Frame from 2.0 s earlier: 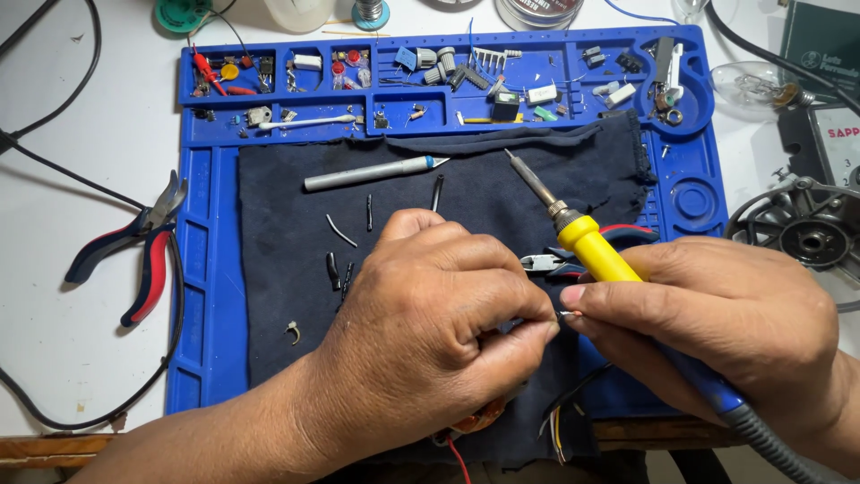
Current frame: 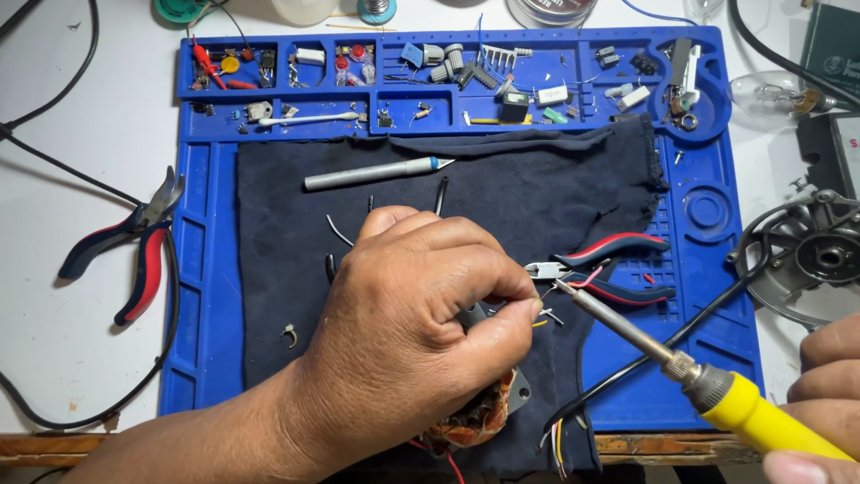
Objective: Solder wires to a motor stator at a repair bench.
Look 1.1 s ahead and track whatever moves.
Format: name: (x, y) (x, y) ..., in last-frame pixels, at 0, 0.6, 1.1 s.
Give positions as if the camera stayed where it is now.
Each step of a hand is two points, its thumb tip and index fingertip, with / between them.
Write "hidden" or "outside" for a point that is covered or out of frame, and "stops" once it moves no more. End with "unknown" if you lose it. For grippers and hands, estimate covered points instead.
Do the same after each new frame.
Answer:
yellow and blue soldering iron: (732, 403) (725, 407) (667, 247)
left hand: (520, 308)/(524, 315) (522, 311)/(525, 322) (549, 329)/(538, 334)
right hand: (775, 472)/(771, 411) (767, 477)/(767, 411) (656, 348)/(637, 288)

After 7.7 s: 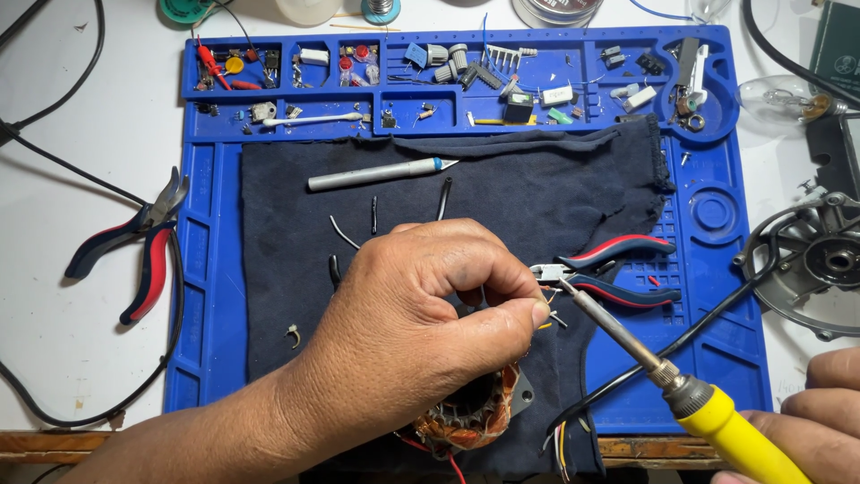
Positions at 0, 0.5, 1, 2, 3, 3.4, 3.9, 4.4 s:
yellow and blue soldering iron: hidden hidden (717, 401) (573, 256) (574, 276) (588, 276) (607, 267) (591, 277)
copper-wound motor stator with leads: (466, 397) (467, 395) (468, 397) (456, 403) (465, 417) (473, 421) (476, 421) (474, 412)
short dark wire piece with bare tip: hidden hidden hidden (571, 314) (571, 323) (578, 335) (581, 327) (581, 320)
left hand: (532, 313)/(532, 326) (539, 309)/(532, 325) (541, 312)/(535, 325) (552, 333)/(552, 326) (541, 324)/(539, 335) (555, 343)/(549, 357) (560, 357)/(556, 357) (572, 346)/(572, 330)

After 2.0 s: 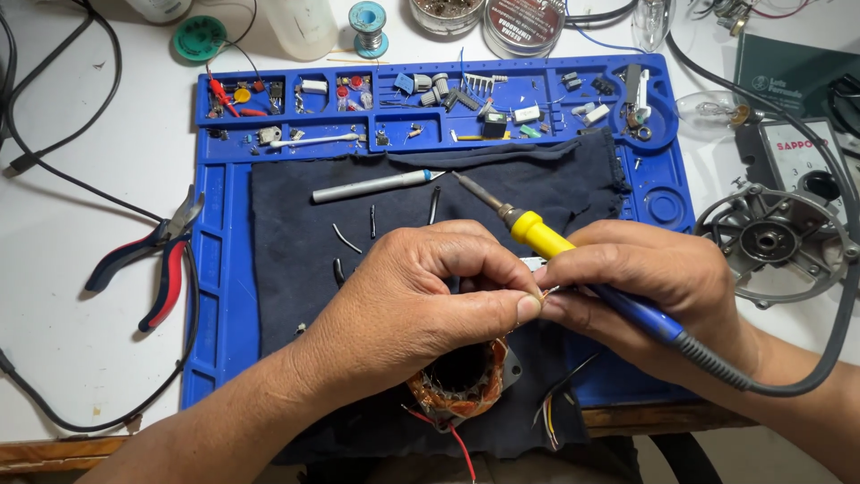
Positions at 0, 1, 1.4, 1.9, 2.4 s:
yellow and blue soldering iron: (548, 242) (551, 258) (562, 256) (577, 249) (565, 259)
copper-wound motor stator with leads: (457, 372) (465, 379) (473, 381) stops
left hand: (535, 305)/(535, 301) (525, 297)/(524, 304) (537, 312)/(533, 322) (543, 323)/(539, 323) (551, 314)/(551, 301)
right hand: (543, 310)/(539, 282) (562, 306)/(554, 297) (568, 309)/(559, 296) stops

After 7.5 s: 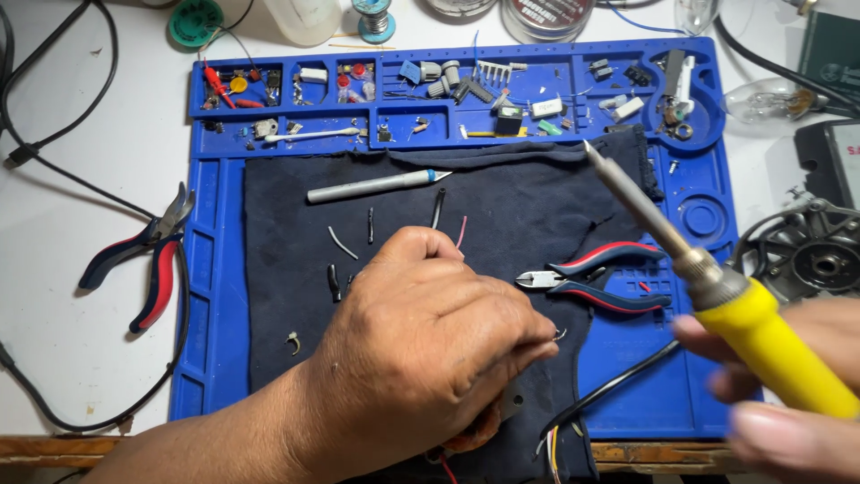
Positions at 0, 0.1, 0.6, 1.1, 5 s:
yellow and blue soldering iron: (746, 320) (668, 312) (596, 302) (607, 279) (806, 478)
copper-wound motor stator with leads: (473, 423) (482, 424) (475, 427) (468, 430) (449, 364)
short dark wire piece with bare tip: (559, 335) (568, 349) (565, 354) (568, 347) (564, 312)
left hand: (554, 330)/(536, 339) (563, 347)/(547, 349) (560, 348)/(526, 359) (560, 352)/(540, 347) outside/(526, 478)
right hand: (756, 425)/(684, 323) (663, 401)/(612, 322) (615, 415)/(608, 370) (608, 365)/(616, 349) outside/(780, 475)

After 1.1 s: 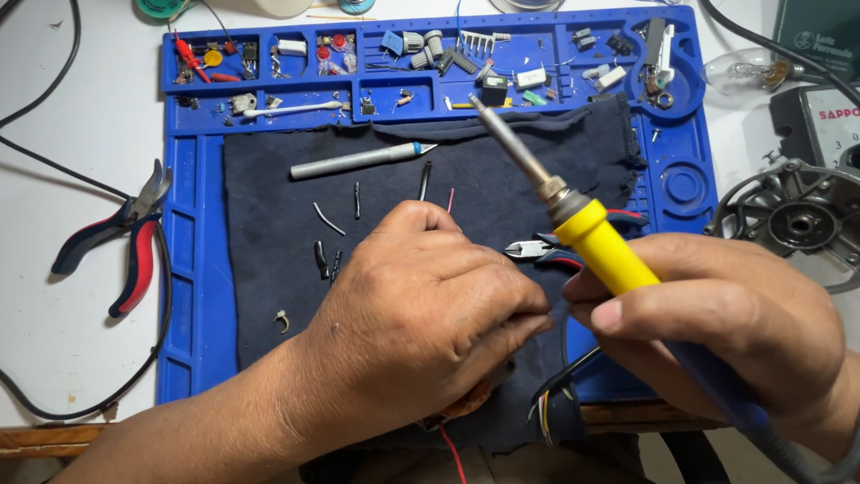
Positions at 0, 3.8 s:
yellow and blue soldering iron: (598, 245) (782, 438)
copper-wound motor stator with leads: (464, 399) (444, 337)
short dark wire piece with bare tip: (560, 313) (556, 279)
left hand: (554, 316)/(535, 311) (559, 478)/(522, 444)
right hand: (599, 329)/(608, 311) (786, 450)/(758, 437)

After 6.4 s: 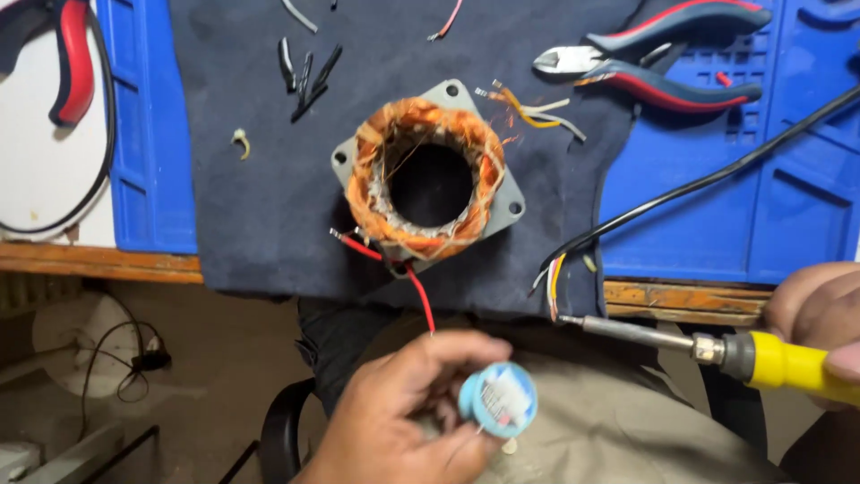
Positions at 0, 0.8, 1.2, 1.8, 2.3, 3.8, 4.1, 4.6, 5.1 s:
yellow and blue soldering iron: (777, 363) (701, 447) (706, 391) (772, 372) (761, 376) (755, 377) (752, 375) (758, 378) (750, 375)
blue spool of solder wire: (497, 399) (549, 414) (536, 436) (440, 367) (449, 363) stops
left hand: (505, 432)/(501, 356) (594, 438)/(578, 384) (552, 464)/(583, 423) (474, 340)/(467, 334) (475, 332)/(473, 329) (469, 336)/(477, 332) stops
right hand: (856, 365)/(817, 355) outside/(653, 429) outside/(656, 400) (807, 364)/(747, 343) (821, 376)/(757, 435) (742, 414)/(750, 430) (814, 384)/(755, 426) (819, 368)/(759, 436) (813, 372)/(754, 427)

